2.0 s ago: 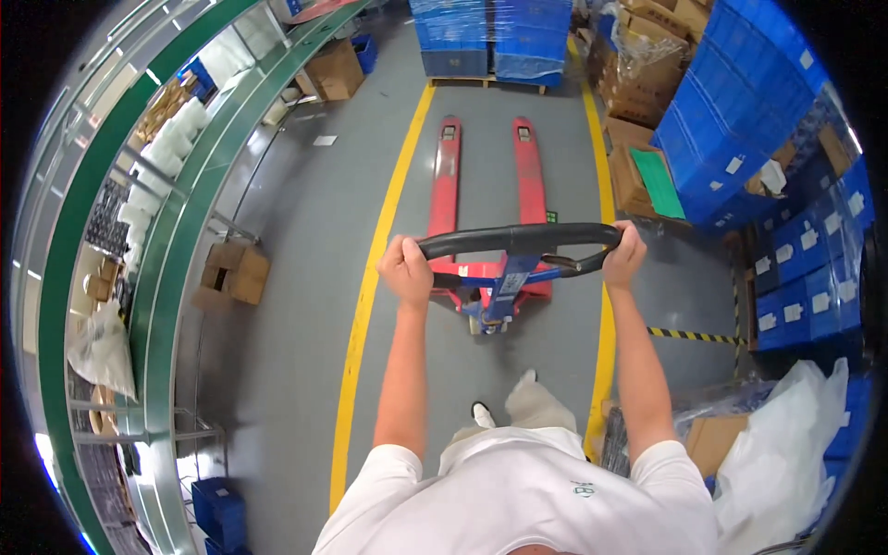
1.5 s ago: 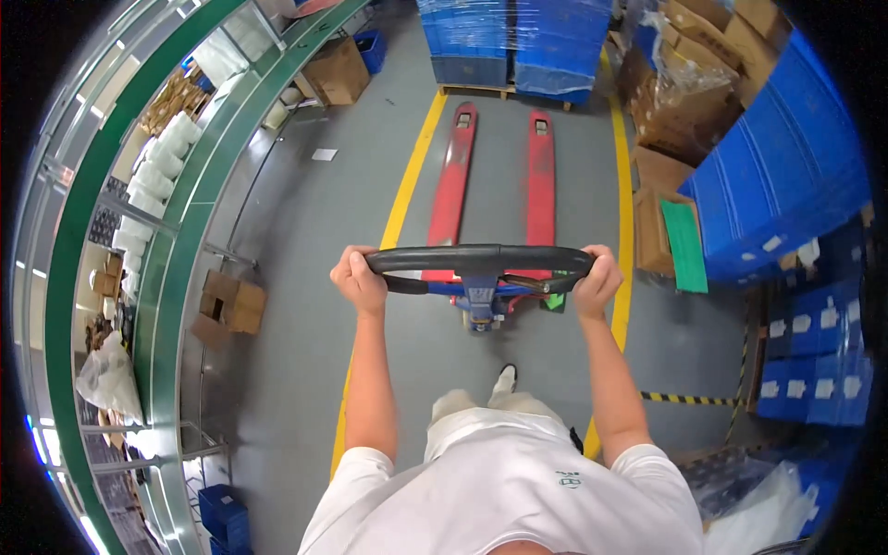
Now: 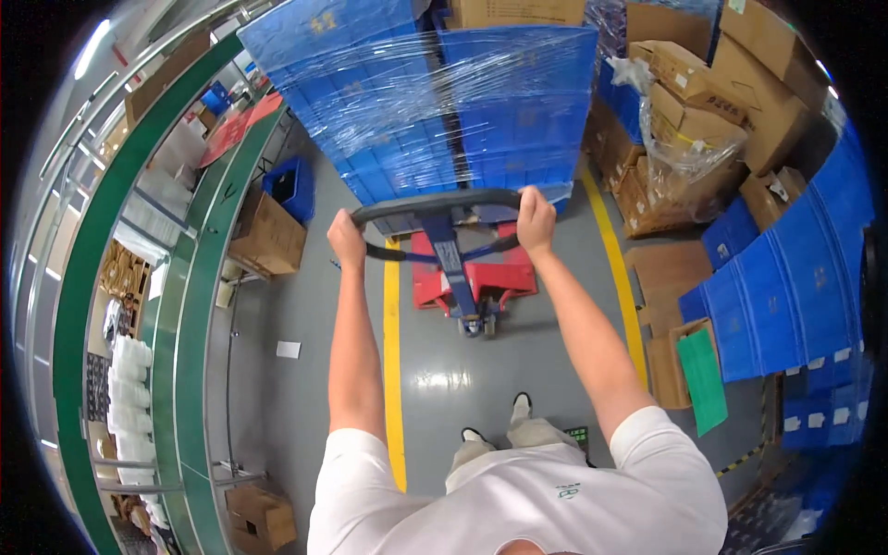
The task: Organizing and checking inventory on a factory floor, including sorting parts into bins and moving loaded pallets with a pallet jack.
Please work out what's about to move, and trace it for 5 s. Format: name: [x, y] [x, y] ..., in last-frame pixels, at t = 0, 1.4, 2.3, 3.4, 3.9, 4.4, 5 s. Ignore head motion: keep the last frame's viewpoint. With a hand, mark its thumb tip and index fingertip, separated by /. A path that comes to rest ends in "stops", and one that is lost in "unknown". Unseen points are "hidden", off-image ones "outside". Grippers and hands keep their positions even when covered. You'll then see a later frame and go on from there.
red pallet jack with blue handle: [465, 271] [475, 262] [472, 263] [473, 241] [473, 241] [473, 241] hidden
left hand: [345, 218]/[357, 225] [472, 410]/[456, 397] [445, 395]/[433, 381] [305, 376]/[312, 380] [187, 156]/[192, 164] [193, 120]/[194, 116] [284, 168]/[285, 173]
right hand: [533, 194]/[525, 197] [495, 406]/[504, 391] [499, 393]/[511, 373] [446, 351]/[452, 350] [353, 232]/[355, 237] [378, 238]/[382, 240] [364, 156]/[364, 159]

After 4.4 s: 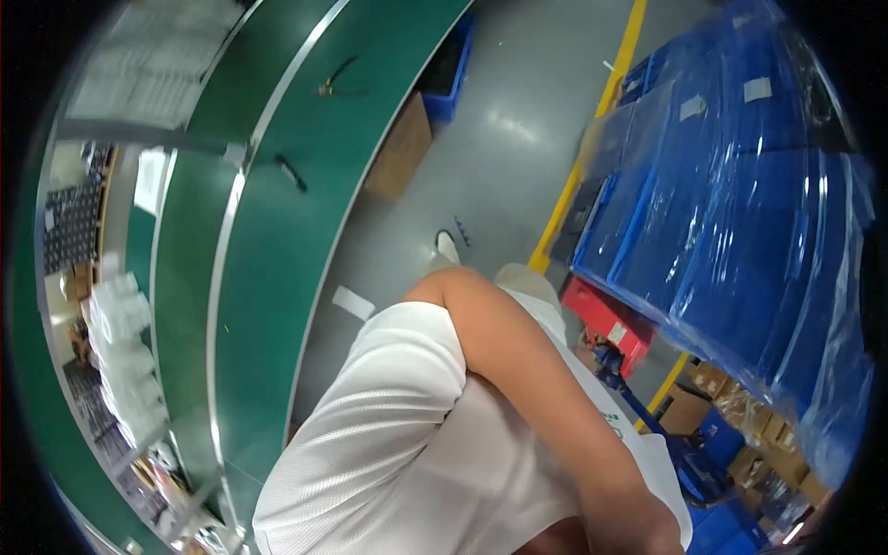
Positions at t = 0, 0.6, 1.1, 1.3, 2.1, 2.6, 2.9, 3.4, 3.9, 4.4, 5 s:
black and yellow cutting pliers: [337, 82] [337, 82] [337, 82] [376, 27] outside hidden hidden hidden hidden hidden hidden
left hand: outside [487, 96]/[481, 100] [346, 112]/[348, 125] [361, 61]/[373, 58] outside outside outside outside outside outside outside
right hand: [567, 339]/[569, 343] [614, 180]/[612, 186] [649, 120]/[647, 124] [652, 113]/[648, 116] outside outside [686, 55]/[688, 59] [693, 40]/[691, 40] outside outside unknown

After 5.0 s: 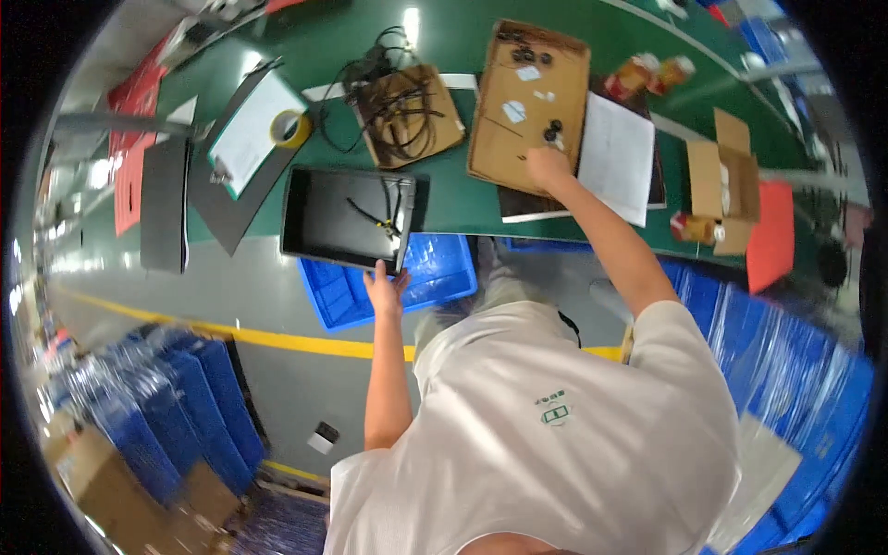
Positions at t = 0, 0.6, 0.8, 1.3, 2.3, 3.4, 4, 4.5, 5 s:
black tweezers: [531, 157] [380, 206] [367, 255] stops
slim black pen-like tool: hidden hidden hidden [413, 114] [348, 230] [360, 249] stops
black cable with power adapter: [383, 94] [383, 94] [383, 94] [383, 94] [383, 94] [383, 94] [382, 90] [357, 97] [334, 104]
left hand: [381, 261]/[376, 260] [402, 273]/[389, 270] [387, 297]/[384, 292] [388, 295]/[390, 289] [386, 271]/[372, 271] [405, 199]/[393, 194] [426, 213]/[423, 204] [400, 269]/[397, 262] [395, 299]/[392, 292]
right hand: [530, 163]/[537, 164] [386, 198]/[390, 195] [417, 128]/[419, 125] [428, 118]/[432, 113] [358, 231]/[359, 223] [421, 124]/[426, 120] [422, 123]/[431, 122] [364, 111]/[380, 116] [390, 87]/[393, 81]

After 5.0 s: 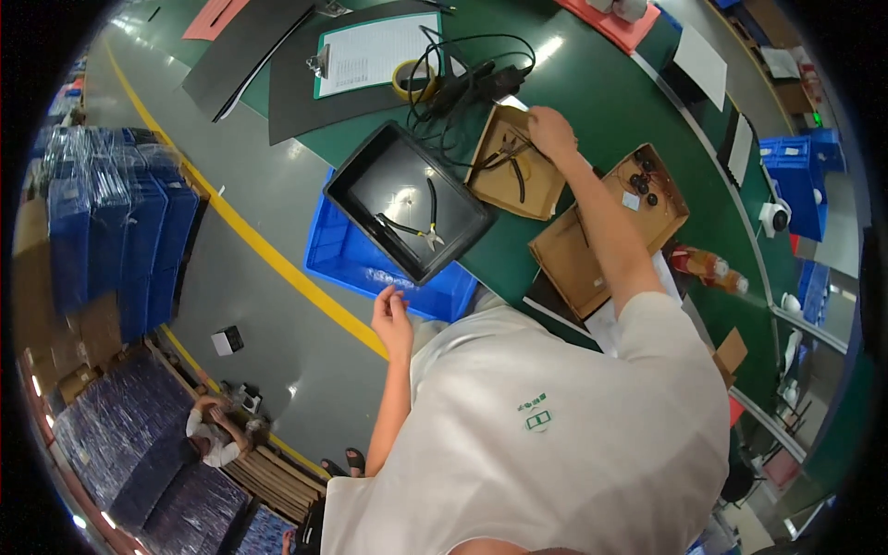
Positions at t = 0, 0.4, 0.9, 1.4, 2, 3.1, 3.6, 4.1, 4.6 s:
black and yellow cutting pliers: [508, 160] [508, 160] [508, 160] [509, 149] [524, 135] [385, 209] stops
thin metal screwdriver bit: [586, 225] [586, 225] [586, 225] [586, 225] [586, 225] [586, 225] [580, 210] [471, 186] [380, 241]
left hand: [394, 297]/[394, 288] [392, 294]/[393, 286] [382, 314]/[382, 306] [383, 307]/[383, 299] [387, 305]/[389, 298] [396, 277]/[399, 273] [378, 295]/[379, 291] [374, 298]/[376, 294] [379, 276]/[381, 272]
right hand: [526, 119]/[531, 115] [513, 150]/[523, 164] [526, 126]/[540, 114] [517, 162]/[531, 148] [515, 158]/[516, 139] [581, 227]/[600, 223] [566, 219]/[581, 216] [485, 212]/[487, 200] [470, 245]/[469, 240]

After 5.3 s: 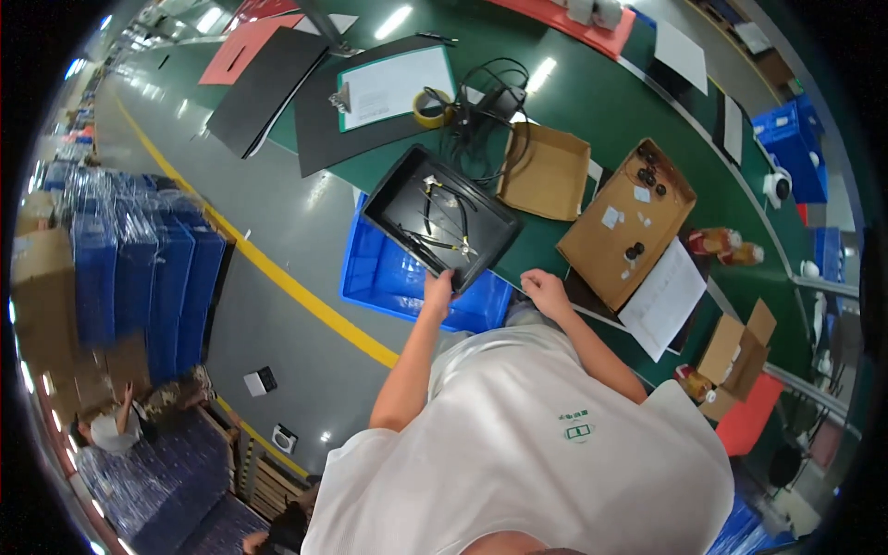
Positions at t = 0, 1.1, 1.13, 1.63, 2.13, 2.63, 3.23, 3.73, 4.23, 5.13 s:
black plastic tray: [441, 218] [394, 302] [396, 306] [416, 288] [429, 232] [429, 223] [432, 222] [437, 217] stops
slim black pen-like tool: [415, 240] [391, 332] [396, 336] [414, 307] [606, 147] [649, 75] hidden hidden hidden hidden
left hand: [450, 268]/[446, 264] [416, 354]/[414, 348] [416, 358]/[415, 353] [420, 344]/[419, 338] [433, 300]/[430, 297] [443, 295]/[436, 291] [435, 278]/[429, 276] [431, 309]/[431, 304] [420, 379]/[421, 379] [416, 432]/[420, 430]
right hand: [526, 280]/[526, 276] [403, 347]/[406, 344] [405, 353]/[409, 349] [424, 316]/[430, 315] [600, 166]/[599, 159] [651, 83]/[653, 84] [658, 222]/[657, 217] [566, 371]/[567, 366] [564, 329]/[563, 338] [445, 328]/[450, 329]

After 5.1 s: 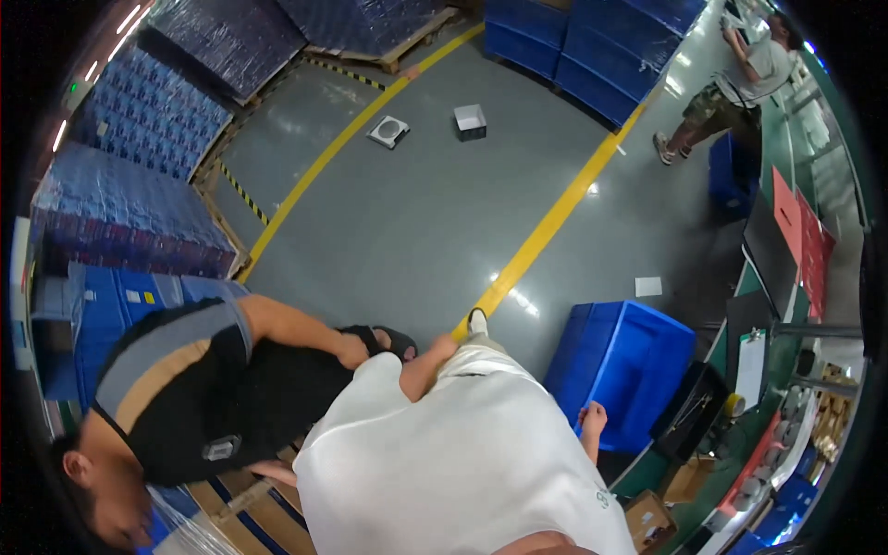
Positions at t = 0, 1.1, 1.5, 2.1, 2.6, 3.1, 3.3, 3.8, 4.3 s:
left hand: [456, 343]/[453, 344] [547, 203]/[545, 206] [639, 191]/[635, 195] [680, 240]/[678, 248] [668, 251]/[664, 253] [576, 361]/[577, 351] [560, 432]/[555, 427] [555, 536]/[546, 531] [559, 533]/[554, 537]
right hand: [593, 400]/[590, 402] [621, 320]/[617, 322] [669, 311]/[664, 312] [640, 290]/[623, 296] [610, 263]/[598, 257] [502, 219]/[505, 219] [486, 240]/[489, 241] [461, 349]/[464, 347] [427, 428]/[429, 423]

